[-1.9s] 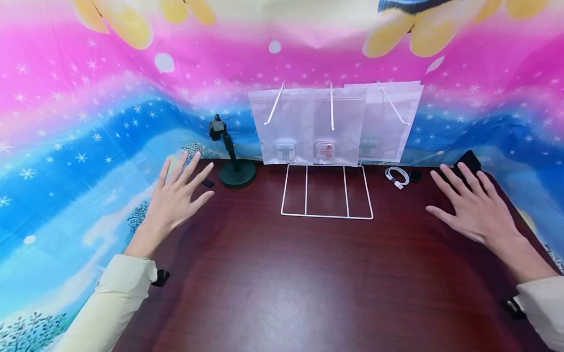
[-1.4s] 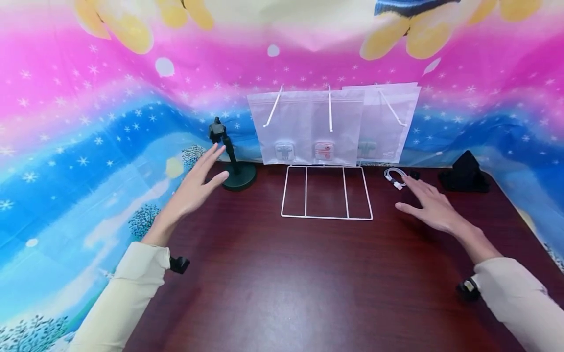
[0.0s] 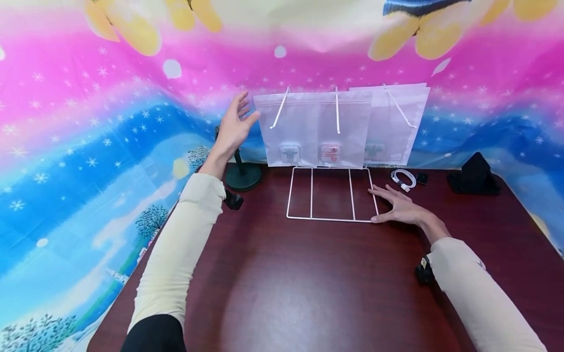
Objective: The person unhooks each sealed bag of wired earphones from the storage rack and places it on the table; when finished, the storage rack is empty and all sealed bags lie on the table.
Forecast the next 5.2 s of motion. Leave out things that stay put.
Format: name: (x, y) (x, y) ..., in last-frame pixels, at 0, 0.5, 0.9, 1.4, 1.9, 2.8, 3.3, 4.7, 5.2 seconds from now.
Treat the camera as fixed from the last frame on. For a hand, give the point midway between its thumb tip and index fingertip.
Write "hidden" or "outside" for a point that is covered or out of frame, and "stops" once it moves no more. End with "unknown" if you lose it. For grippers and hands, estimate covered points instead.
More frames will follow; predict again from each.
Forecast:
white sealed bag with blue earphones: (288, 130) (289, 129) (287, 130) (287, 139) (283, 153) (273, 171) (260, 195) (258, 224) (261, 225)
left hand: (249, 102) (254, 104) (258, 110) (255, 117) (247, 125) (233, 133) (223, 157) (229, 188) (234, 192)

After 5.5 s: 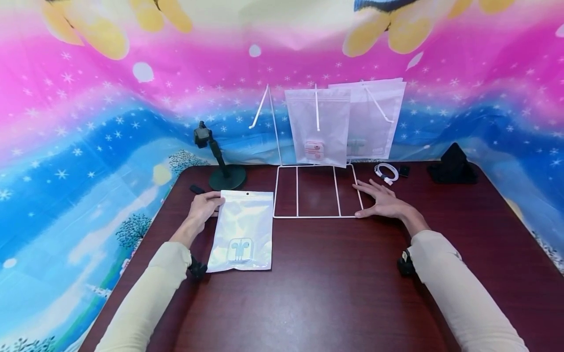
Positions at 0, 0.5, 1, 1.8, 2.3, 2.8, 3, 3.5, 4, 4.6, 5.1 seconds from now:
white sealed bag with pink earphones: (318, 127) (318, 127) (318, 127) (318, 127) (318, 127) (318, 127) (319, 126) (319, 133) (319, 148) (318, 170) (320, 172)
left hand: (219, 196) (214, 191) (223, 175) (265, 135) (280, 120) (284, 103) (285, 104) (288, 114) (287, 129) (285, 141) (281, 146)

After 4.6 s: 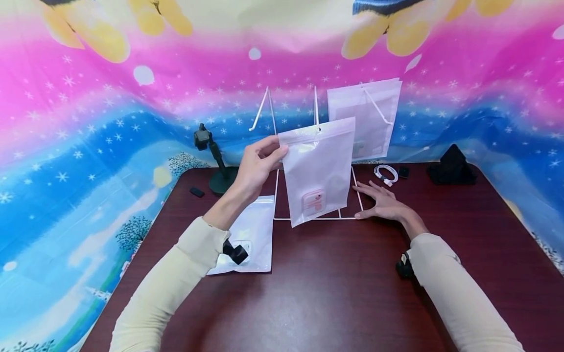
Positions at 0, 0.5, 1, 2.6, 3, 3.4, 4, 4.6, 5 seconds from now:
white sealed bag with pink earphones: (318, 171) (320, 174) (289, 191) (156, 222) (166, 233) (173, 238) (184, 236) stops
left hand: (285, 143) (281, 148) (247, 165) (109, 196) (125, 198) (141, 202) (157, 204) (163, 199) (190, 175)

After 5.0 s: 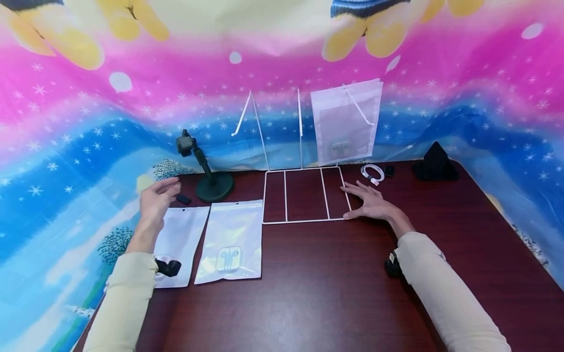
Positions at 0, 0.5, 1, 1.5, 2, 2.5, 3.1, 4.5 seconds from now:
white sealed bag with green earphones: (346, 122) (346, 122) (346, 122) (346, 122) (346, 122) (346, 122) (346, 122) (357, 147)
left hand: (174, 181) (239, 181) (258, 195) (261, 202) stops
right hand: (338, 201) (338, 201) (338, 200) (338, 201) (338, 201) (359, 164) (378, 103) (388, 114)

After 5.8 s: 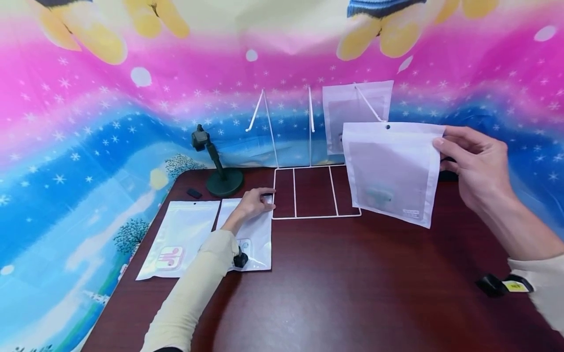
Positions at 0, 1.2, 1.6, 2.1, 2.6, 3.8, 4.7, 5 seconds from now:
white sealed bag with green earphones: (391, 173) (412, 222) (409, 223) (402, 226) stops
white sealed bag with black earphones: (355, 110) (355, 110) (355, 110) (355, 110) (355, 110) (355, 110) (354, 124) (359, 128)
right hand: (431, 134) (428, 178) (422, 185) (418, 187) (423, 187) (397, 115) (382, 99) (381, 98)

